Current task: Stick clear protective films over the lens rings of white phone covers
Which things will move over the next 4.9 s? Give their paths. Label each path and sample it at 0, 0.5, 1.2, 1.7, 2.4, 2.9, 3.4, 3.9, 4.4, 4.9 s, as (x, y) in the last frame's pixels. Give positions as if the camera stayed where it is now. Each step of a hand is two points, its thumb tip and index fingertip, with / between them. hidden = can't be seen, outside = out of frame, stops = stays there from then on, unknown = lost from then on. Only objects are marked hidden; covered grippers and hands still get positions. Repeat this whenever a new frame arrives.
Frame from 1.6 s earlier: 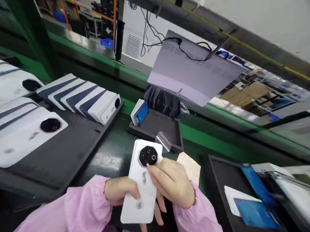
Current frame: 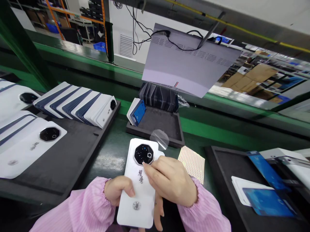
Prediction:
white phone back cover: (139, 184) (138, 184) (139, 183) (140, 184) (140, 188) (141, 190) (142, 189) (149, 189) (148, 182) (145, 178)
round clear protective film: (159, 140) (159, 140) (159, 140) (161, 142) (163, 145) (166, 147) (168, 144) (173, 142) (170, 140) (167, 137)
left hand: (132, 195)/(162, 214) (132, 195)/(161, 216) (133, 199)/(157, 214) (136, 199)/(161, 213) (136, 201)/(168, 184) (137, 211)/(171, 187) (137, 210)/(169, 185) (145, 206)/(172, 183) (146, 201)/(171, 176) (143, 195)/(167, 172)

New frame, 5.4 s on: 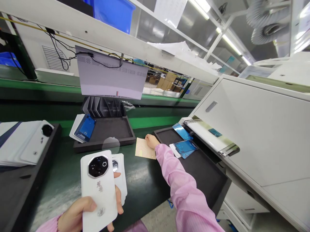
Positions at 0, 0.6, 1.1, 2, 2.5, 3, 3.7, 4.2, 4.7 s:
white phone back cover: (99, 190) (100, 192) (101, 194) (100, 195) (100, 194) (101, 195) (89, 203) (94, 201) (91, 201)
round clear protective film: (111, 146) (112, 147) (113, 148) (112, 148) (113, 147) (113, 148) (98, 151) (103, 151) (101, 152)
tiny arrow sticker: hidden hidden hidden hidden hidden hidden (96, 177) (86, 183) (87, 183)
left hand: (97, 206)/(120, 171) (98, 209)/(121, 174) (99, 211)/(122, 176) (99, 209)/(123, 175) (98, 211)/(122, 175) (99, 210)/(122, 175) (87, 224)/(112, 210) outside/(112, 210) unknown
right hand: (144, 139)/(144, 137) (143, 139)/(144, 136) (144, 139)/(145, 136) (144, 139)/(144, 137) (144, 139)/(144, 137) (146, 136)/(145, 136) (103, 173)/(100, 180) (90, 182)/(88, 188) (91, 180)/(89, 186)

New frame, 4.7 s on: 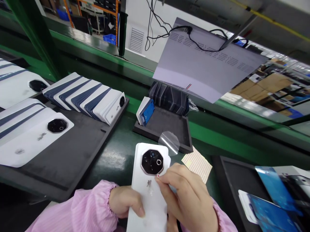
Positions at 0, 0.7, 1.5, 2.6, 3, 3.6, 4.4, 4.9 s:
tiny arrow sticker: (157, 176) (153, 172) (151, 171) (154, 173) (151, 174) (150, 173) (151, 173) (153, 174)
right hand: (162, 177)/(160, 182) (160, 177)/(155, 178) (157, 179)/(153, 181) (159, 176)/(156, 183) (155, 178)/(152, 184) (156, 180)/(151, 184) (156, 177)/(153, 186) (157, 180)/(153, 187)

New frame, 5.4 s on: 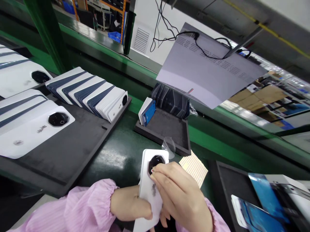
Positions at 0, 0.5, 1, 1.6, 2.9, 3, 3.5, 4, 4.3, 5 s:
tiny arrow sticker: (152, 170) (152, 172) (150, 169) (148, 165) (150, 165) (152, 163) (152, 169) (149, 165) stops
left hand: (150, 219)/(167, 223) (148, 217)/(166, 223) (150, 215)/(169, 217) (141, 218)/(168, 220) (143, 219)/(164, 225) (142, 217)/(165, 223) (148, 221)/(175, 231) (142, 215)/(174, 210) (142, 214)/(174, 206) (142, 214)/(172, 207)
right hand: (158, 179)/(150, 178) (160, 178)/(154, 178) (168, 172)/(164, 178) (157, 177)/(148, 168) (158, 178)/(150, 168) (160, 177)/(152, 166) (163, 175)/(152, 162) (164, 179)/(151, 171) (163, 177)/(150, 168) (163, 176)/(151, 167)

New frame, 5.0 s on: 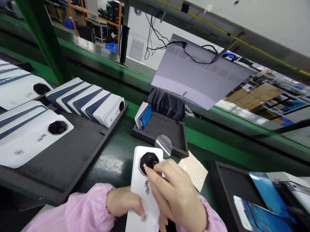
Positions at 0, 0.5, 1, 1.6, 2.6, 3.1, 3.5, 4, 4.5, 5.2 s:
white phone back cover: (146, 190) (144, 190) (147, 193) (148, 193) (149, 182) (151, 181) (153, 188) (154, 190) (155, 189) (156, 191)
round clear protective film: (163, 146) (163, 144) (166, 146) (166, 147) (162, 141) (167, 144) (172, 146) (173, 148) (173, 147) (176, 149)
tiny arrow sticker: (144, 166) (163, 166) (149, 168) (149, 170) hidden hidden (184, 195) (185, 196) (185, 193) (186, 199)
left hand: (139, 217)/(169, 209) (136, 207)/(166, 226) (142, 217)/(170, 229) (145, 219)/(171, 227) (152, 198)/(170, 175) (157, 199)/(169, 165) (159, 211)/(173, 171) (161, 211)/(174, 172) (162, 209)/(173, 171) (163, 214)/(176, 174)
right hand: (157, 177)/(146, 168) (174, 183)/(163, 172) (161, 179)/(150, 172) (159, 178)/(149, 176) (199, 181)/(198, 191) (194, 200)/(193, 199) (187, 201)/(191, 201) (186, 204)/(188, 206) (188, 204)/(190, 200) (189, 206)/(185, 205)

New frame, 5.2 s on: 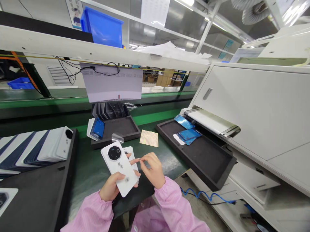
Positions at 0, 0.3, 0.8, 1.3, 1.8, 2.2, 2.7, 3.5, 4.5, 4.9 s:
white phone back cover: (120, 169) (122, 170) (120, 171) (125, 177) (125, 176) (126, 176) (126, 177) (127, 178) (128, 178) (122, 176)
round clear protective film: (118, 138) (121, 138) (118, 140) (127, 143) (127, 143) (128, 143) (128, 144) (129, 144) (129, 145) (124, 143)
tiny arrow sticker: (139, 159) (141, 159) (141, 161) (119, 163) (119, 162) (119, 164) (120, 164) (120, 164) (120, 165) (117, 162)
left hand: (126, 175)/(129, 151) (129, 180)/(132, 156) (127, 181)/(133, 157) (127, 191)/(138, 190) (127, 192)/(136, 193) (128, 192)/(136, 194) (128, 193)/(138, 192) (130, 193)/(140, 188) (130, 193)/(139, 188) (124, 190)/(136, 183)
right hand: (143, 161)/(140, 163) (144, 161)/(141, 164) (144, 161)/(144, 165) (125, 163)/(120, 165) (124, 162)/(120, 164) (124, 164)/(120, 166) (124, 165)/(120, 167) (125, 165)/(121, 167) (125, 165)/(121, 168) (131, 162)/(121, 160)

